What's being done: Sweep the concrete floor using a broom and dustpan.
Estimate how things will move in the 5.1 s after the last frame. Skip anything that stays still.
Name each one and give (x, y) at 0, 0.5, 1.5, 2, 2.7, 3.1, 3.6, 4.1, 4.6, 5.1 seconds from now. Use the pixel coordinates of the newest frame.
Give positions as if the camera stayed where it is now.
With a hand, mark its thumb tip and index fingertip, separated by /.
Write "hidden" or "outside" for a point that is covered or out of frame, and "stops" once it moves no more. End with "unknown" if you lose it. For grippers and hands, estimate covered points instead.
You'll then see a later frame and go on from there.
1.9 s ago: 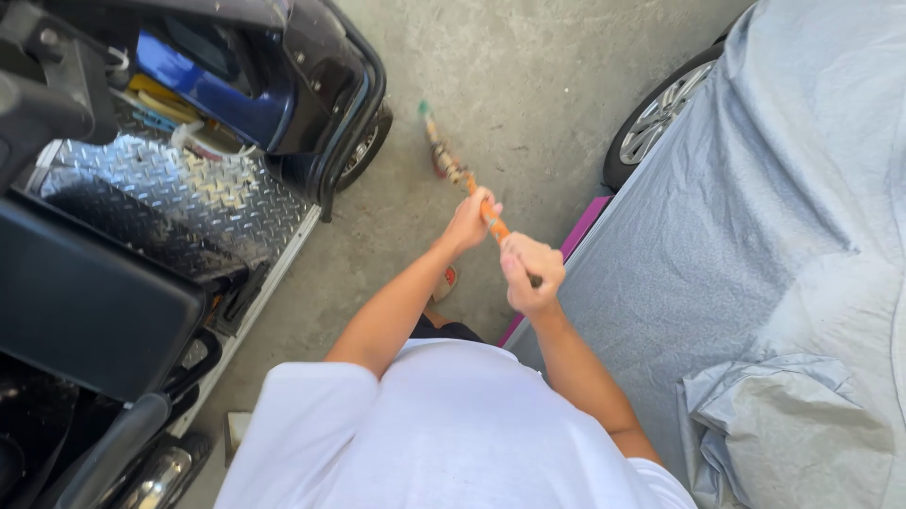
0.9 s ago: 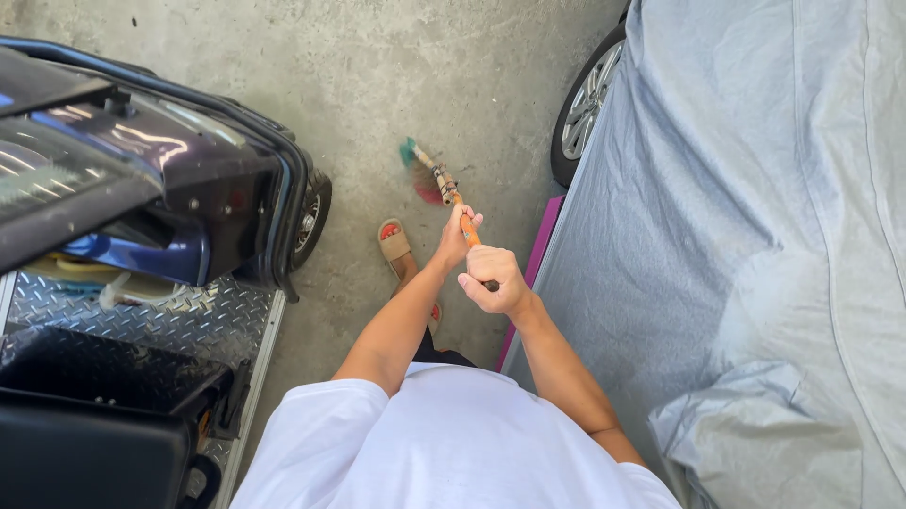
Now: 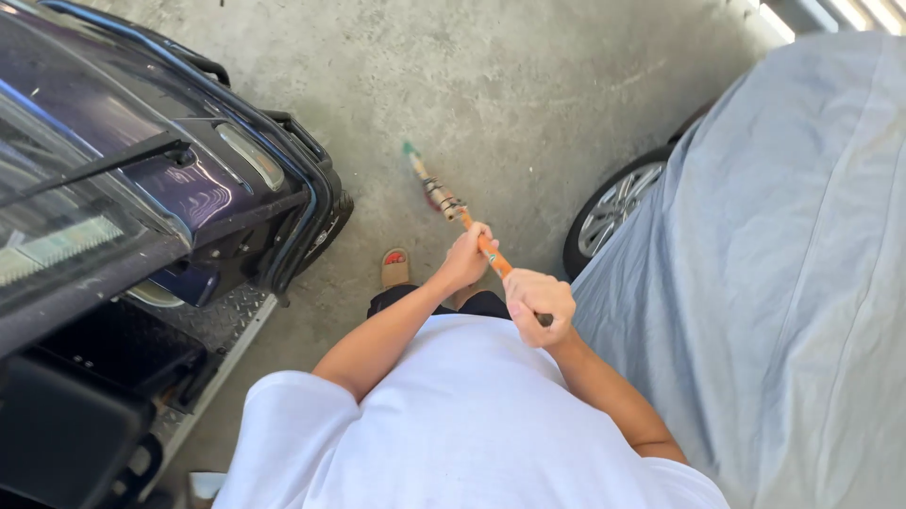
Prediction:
broom with orange handle: (464, 216) (406, 192) outside outside outside outside outside outside outside outside
left hand: (495, 243)/(486, 236) (444, 190)/(436, 186) (331, 16)/(319, 28) outside outside outside outside outside outside outside
right hand: (513, 297)/(525, 316) (477, 207)/(496, 219) outside outside outside outside outside outside outside outside

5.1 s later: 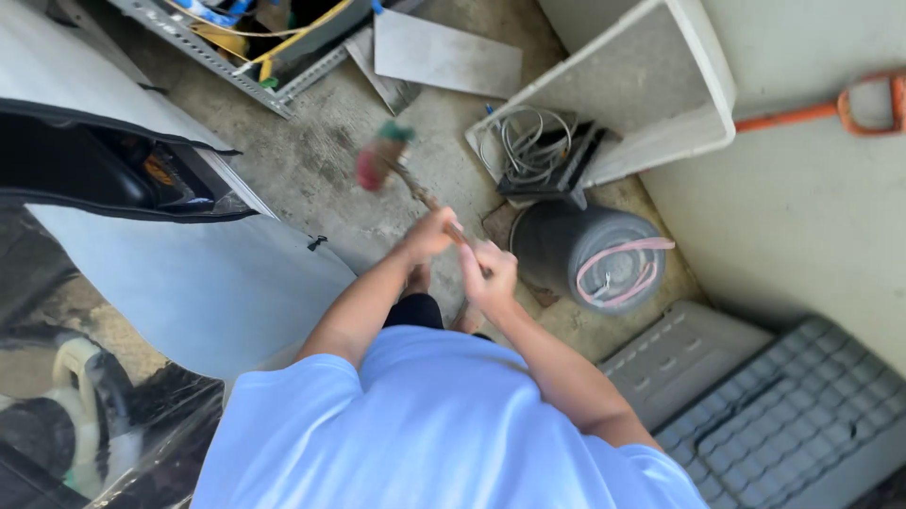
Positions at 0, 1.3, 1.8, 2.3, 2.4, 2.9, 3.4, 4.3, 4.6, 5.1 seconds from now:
broom with orange handle: (432, 205) (521, 348) (523, 357) (541, 333) (544, 308) (546, 269) (530, 320) (516, 366) (541, 400) (530, 417)
left hand: (458, 234)/(456, 224) (496, 362)/(501, 355) (503, 378)/(500, 367) (504, 347)/(509, 340) (505, 325)/(510, 317) (491, 289)/(491, 274) (470, 322)/(474, 309) (463, 355)/(471, 344) (478, 373)/(487, 363) (481, 367)/(491, 367)
right hand: (464, 249)/(469, 267) (555, 463)/(561, 486) (546, 467)/(547, 497) (574, 434)/(569, 462) (567, 396)/(563, 422) (539, 313)/(536, 343) (503, 337)/(502, 364) (487, 398)/(486, 423) (511, 405)/(506, 433) (572, 367)/(559, 378)

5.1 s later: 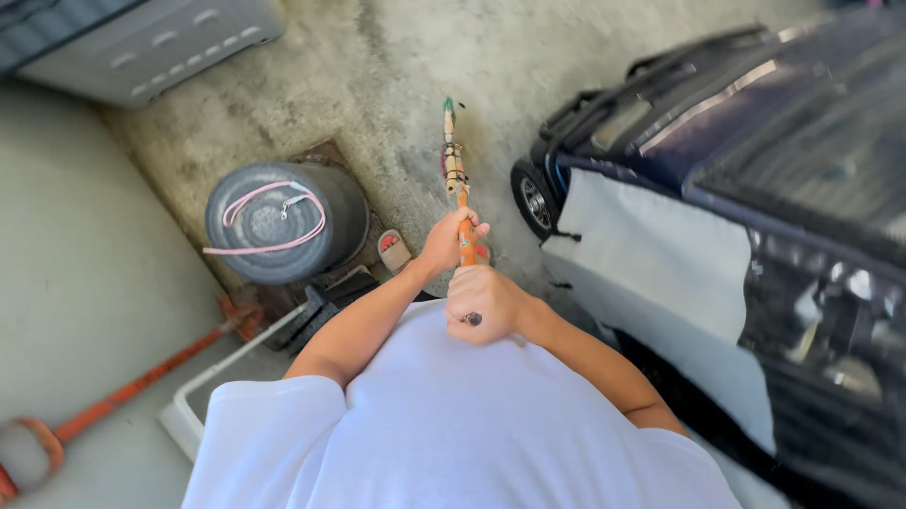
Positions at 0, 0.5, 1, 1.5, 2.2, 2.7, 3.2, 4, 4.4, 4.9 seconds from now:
broom with orange handle: (463, 199) (513, 296) (501, 297) (478, 171) (456, 59) (393, 83) (430, 82) (201, 46) (130, 96) (85, 70)
left hand: (486, 233)/(473, 225) (502, 306)/(496, 301) (507, 311)/(499, 305) (482, 201)/(476, 194) (476, 124)/(465, 122) (438, 108)/(426, 116) (477, 105)/(463, 112) (292, 71)/(280, 77) (210, 101)/(200, 111) (187, 58)/(182, 76)
right hand: (452, 322)/(472, 322) (452, 302)/(465, 315) (461, 351)/(481, 367) (451, 205)/(471, 225) (426, 100)/(452, 117) (468, 64)/(492, 70) (514, 52)/(542, 52) (268, 43)/(287, 34) (129, 84)/(147, 83) outside

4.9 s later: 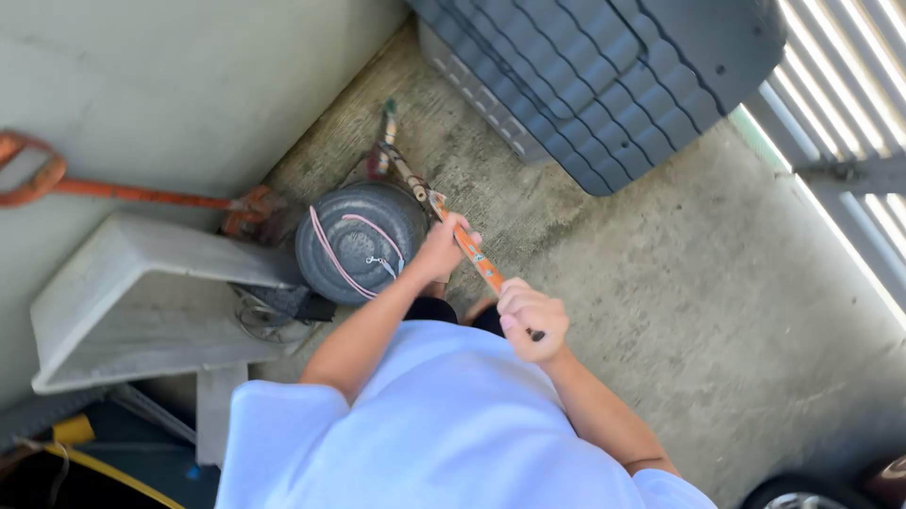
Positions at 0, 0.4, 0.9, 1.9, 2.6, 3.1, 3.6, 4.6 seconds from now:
broom with orange handle: (440, 211) (420, 158) (363, 131) outside (425, 9) (440, 68) (489, 150) (546, 233)
left hand: (478, 236)/(462, 227) (463, 174)/(445, 172) (402, 139)/(389, 142) (444, 53)/(436, 54) (455, 83)/(444, 82) (460, 121)/(446, 117) (494, 189)/(481, 180) (534, 264)/(528, 257)
right hand: (505, 315)/(521, 332) (520, 219)/(545, 231) (420, 127)/(448, 124) (437, 17)/(458, 35) (441, 18)/(468, 41) (468, 121)/(492, 135) (510, 241)/(536, 253) (512, 302)/(532, 312)

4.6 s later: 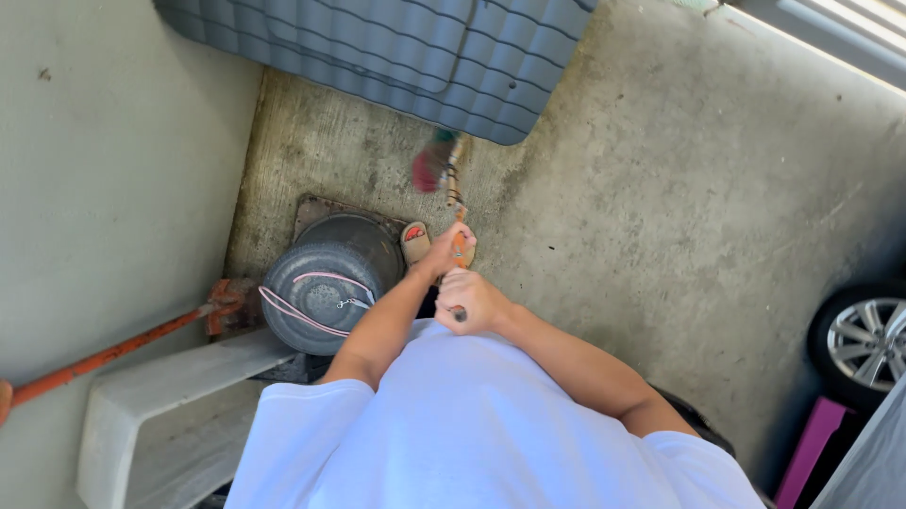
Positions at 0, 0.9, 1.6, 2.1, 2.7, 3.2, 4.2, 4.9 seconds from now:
broom with orange handle: (460, 216) (560, 295) (572, 348) (625, 362) (648, 368) (559, 346) (654, 261) (653, 131)
left hand: (475, 241)/(468, 236) (558, 318)/(543, 307) (565, 368)/(550, 352) (602, 373)/(593, 360) (620, 379)/(612, 366) (539, 345)/(530, 336) (623, 290)/(616, 278) (614, 173)/(614, 164)
right hand: (442, 310)/(462, 312) (553, 410)/(583, 422) (625, 482)/(648, 498) (635, 484)/(664, 505) (651, 469)/(675, 488) (617, 443)/(636, 457) (696, 354)/(707, 380) (709, 182)/(714, 206)

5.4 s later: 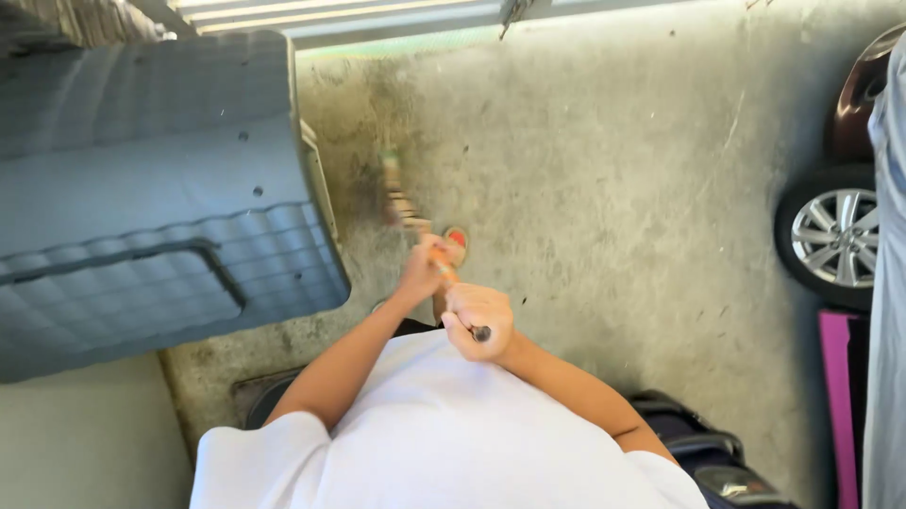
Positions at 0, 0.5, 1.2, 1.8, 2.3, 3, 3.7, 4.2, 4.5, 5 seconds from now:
broom with orange handle: (426, 233) (481, 168) (381, 22) (481, 23) (535, 170) (542, 237) (543, 203) (526, 224) (533, 193) (562, 220)
left hand: (449, 255)/(443, 248) (499, 210)/(491, 201) (414, 74)/(407, 70) (491, 106)/(484, 103) (522, 224)/(517, 215) (521, 276)/(518, 265) (524, 248)/(520, 239) (512, 265)/(507, 257) (512, 251)/(510, 236) (540, 257)/(536, 248)
right hand: (446, 307)/(470, 325) (477, 241)/(508, 252) (402, 3)/(424, 17) (506, 27)/(520, 53) (525, 189)/(535, 210) (528, 281)/(545, 304) (530, 262)/(546, 284) (535, 274)/(554, 297) (537, 272)/(559, 297) (543, 251)/(553, 273)

